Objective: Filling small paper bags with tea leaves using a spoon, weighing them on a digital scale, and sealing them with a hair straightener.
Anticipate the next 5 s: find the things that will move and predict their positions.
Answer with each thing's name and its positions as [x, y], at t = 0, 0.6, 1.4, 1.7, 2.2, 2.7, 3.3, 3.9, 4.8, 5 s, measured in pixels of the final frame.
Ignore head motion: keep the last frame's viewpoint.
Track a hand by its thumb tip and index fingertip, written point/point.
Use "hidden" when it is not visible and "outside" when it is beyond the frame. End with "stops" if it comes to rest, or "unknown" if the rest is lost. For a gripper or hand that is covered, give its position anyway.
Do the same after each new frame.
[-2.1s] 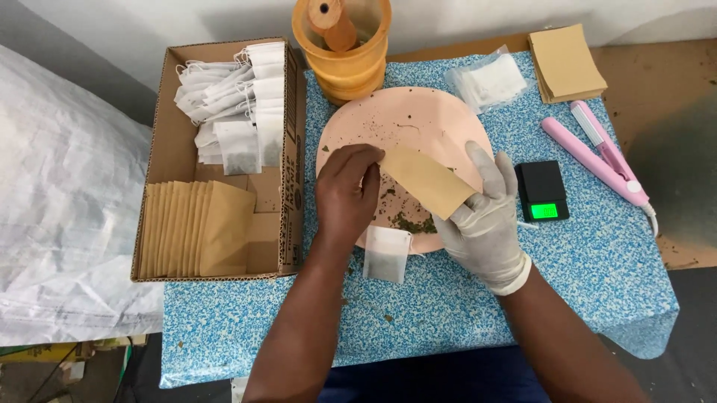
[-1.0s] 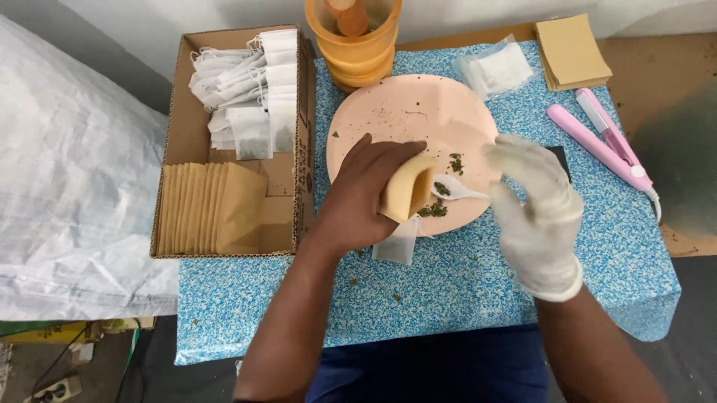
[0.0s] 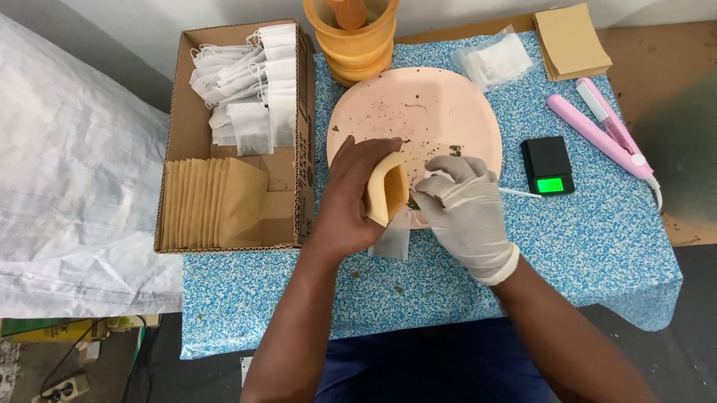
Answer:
brown paper pouch: [385, 189] [381, 188] [405, 176] [409, 174] [417, 174] [421, 171] [424, 170] [433, 172] [430, 188] [431, 192]
white filled tea bag: [391, 238] [388, 243] [476, 169] [466, 169] [462, 165] [456, 167] [464, 164] [460, 167] [456, 196] [456, 203]
left hand: [397, 204]/[397, 146] [395, 202]/[393, 146] [409, 194]/[401, 136] [409, 194]/[403, 132] [422, 197]/[408, 129] [431, 199]/[411, 128] [430, 191]/[415, 126] [427, 189]/[425, 127] [421, 210]/[447, 150] [439, 221]/[459, 161]
right hand: [421, 193]/[421, 195] [391, 225]/[387, 194] [491, 158]/[514, 161] [478, 154]/[500, 160] [477, 151]/[494, 155] [466, 160]/[487, 166] [466, 170]/[484, 167] [454, 172]/[473, 162] [485, 187]/[454, 181] [477, 186]/[458, 184]

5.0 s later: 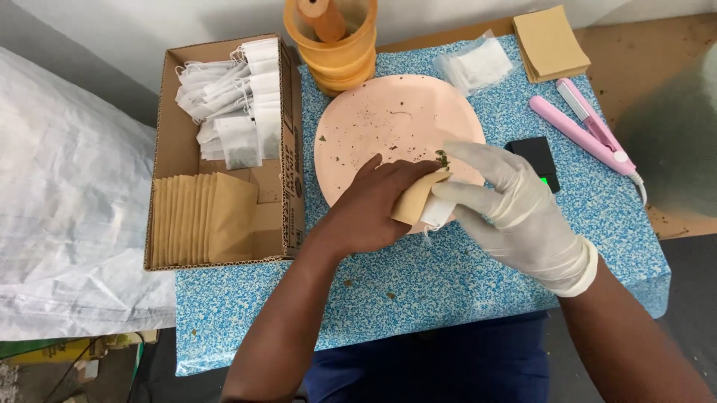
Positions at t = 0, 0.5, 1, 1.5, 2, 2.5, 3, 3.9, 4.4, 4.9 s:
brown paper pouch: [414, 198] [424, 206] [428, 193] [407, 185] [402, 192] [404, 189] [403, 190] [400, 187] [383, 181] [390, 185]
white filled tea bag: [438, 208] [442, 226] hidden hidden hidden hidden hidden hidden [429, 213] [419, 224]
left hand: [424, 226]/[440, 167] [417, 224]/[452, 184] [376, 192]/[415, 163] [346, 162]/[378, 128] [367, 152]/[384, 138] [358, 149]/[380, 132] [354, 149]/[380, 133] [346, 148]/[374, 133] [326, 146]/[357, 130] [336, 150]/[365, 135]
right hand: [458, 191]/[436, 190] [457, 188]/[442, 204] [450, 214]/[456, 204] [443, 198]/[435, 167] [420, 214]/[425, 166] [412, 214]/[410, 181] [416, 215]/[415, 193] [415, 221]/[417, 198] [440, 221]/[438, 210] [437, 211]/[420, 204]

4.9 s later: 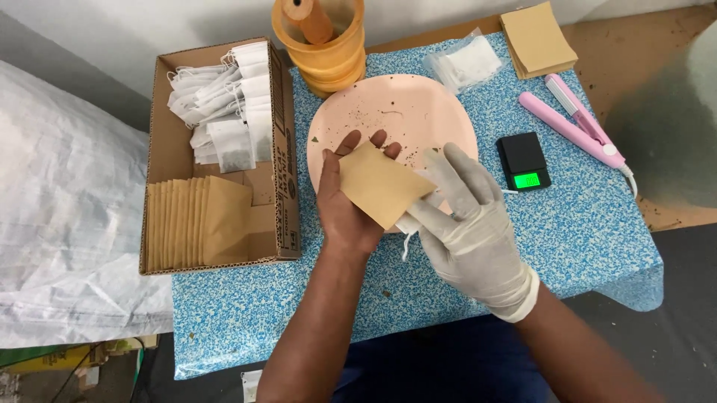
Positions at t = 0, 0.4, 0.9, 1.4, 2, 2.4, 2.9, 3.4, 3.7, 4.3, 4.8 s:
brown paper pouch: [382, 184] [399, 193] [395, 192] [390, 189] [387, 188] [378, 184] stops
left hand: [327, 150]/[356, 135] [352, 155]/[379, 143] [345, 153]/[373, 140] [339, 152]/[366, 139] [330, 152]/[361, 138] [320, 152]/[352, 136] [316, 157]/[345, 137] [318, 156]/[348, 138] [316, 157]/[345, 138] [315, 159]/[343, 139] [320, 157]/[350, 139]
right hand: [428, 209]/[411, 202] [411, 213]/[416, 184] [410, 224]/[419, 212] [409, 225]/[413, 211] [409, 219]/[417, 214] [429, 217]/[422, 207] [389, 211]/[404, 217] [412, 198]/[419, 198] [429, 185]/[427, 188] [407, 225]/[394, 217] [402, 222]/[396, 212]

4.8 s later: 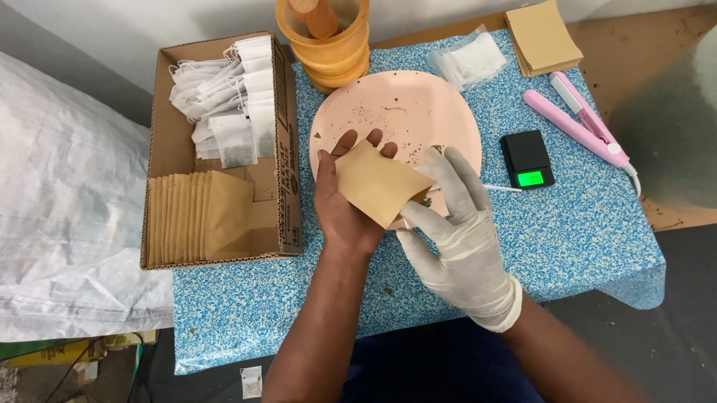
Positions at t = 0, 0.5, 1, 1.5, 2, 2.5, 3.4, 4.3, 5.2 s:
brown paper pouch: [381, 182] [378, 181] [378, 180] [376, 181] [380, 184] [381, 184] [382, 184] [403, 183] [457, 186]
left hand: [323, 153]/[353, 135] [321, 151]/[351, 134] [320, 151]/[350, 134] [319, 152]/[349, 135] [321, 152]/[351, 136] [324, 153]/[355, 136] [325, 150]/[356, 135] [360, 172]/[351, 149] [451, 176]/[444, 166]
right hand: [405, 219]/[399, 209] [418, 211]/[408, 205] [436, 210]/[413, 221] [440, 205]/[401, 214] [431, 203]/[410, 202] [434, 205]/[414, 197] [431, 207]/[415, 204] [422, 209]/[445, 150] [486, 176]/[507, 132]

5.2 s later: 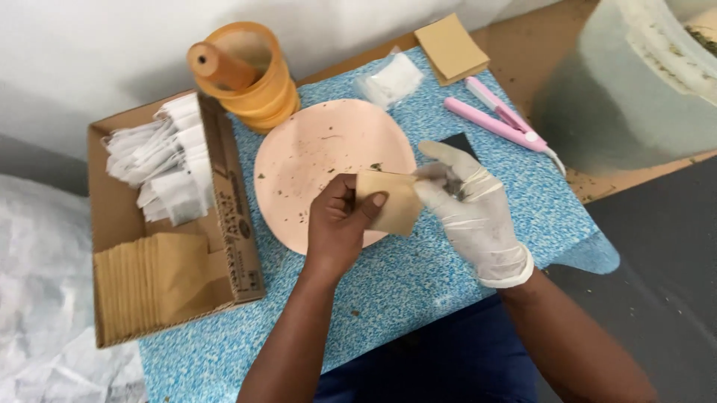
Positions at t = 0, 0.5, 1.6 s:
brown paper pouch: [389, 201] [397, 200] [409, 218]
pink hair straightener: [497, 116] [495, 117] [469, 200]
left hand: [381, 193]/[374, 185] [382, 188]/[380, 185] [401, 209]/[400, 197]
right hand: [412, 187]/[421, 144] [491, 144]/[503, 114] [466, 231]/[468, 172]

